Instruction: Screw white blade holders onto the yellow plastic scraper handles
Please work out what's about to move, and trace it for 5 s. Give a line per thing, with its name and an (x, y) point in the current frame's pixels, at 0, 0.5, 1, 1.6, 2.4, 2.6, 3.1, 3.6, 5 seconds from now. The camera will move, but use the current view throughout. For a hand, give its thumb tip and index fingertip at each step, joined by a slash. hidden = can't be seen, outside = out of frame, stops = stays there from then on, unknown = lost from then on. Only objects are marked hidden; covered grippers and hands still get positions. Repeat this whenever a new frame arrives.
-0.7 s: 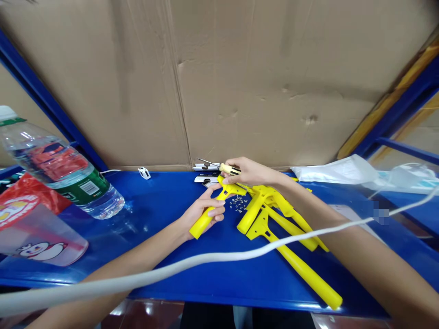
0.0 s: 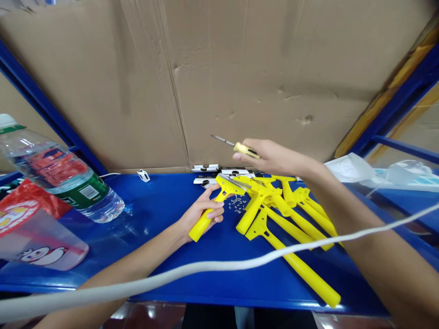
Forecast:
yellow and black screwdriver: (241, 148) (261, 119) (236, 153) (228, 160) (226, 159) stops
yellow plastic scraper handle: (211, 211) (208, 204) (209, 206) (209, 207) (207, 202) stops
left hand: (225, 206)/(223, 184) (221, 199)/(214, 180) (222, 200)/(219, 181) (222, 200)/(216, 182) (218, 197)/(213, 177) stops
right hand: (232, 159)/(244, 161) (254, 127)/(259, 114) (231, 160)/(235, 153) (226, 164)/(226, 158) (219, 160)/(224, 155) (224, 161)/(222, 155) (219, 159)/(222, 152) (220, 161)/(222, 148) (221, 162)/(221, 147)

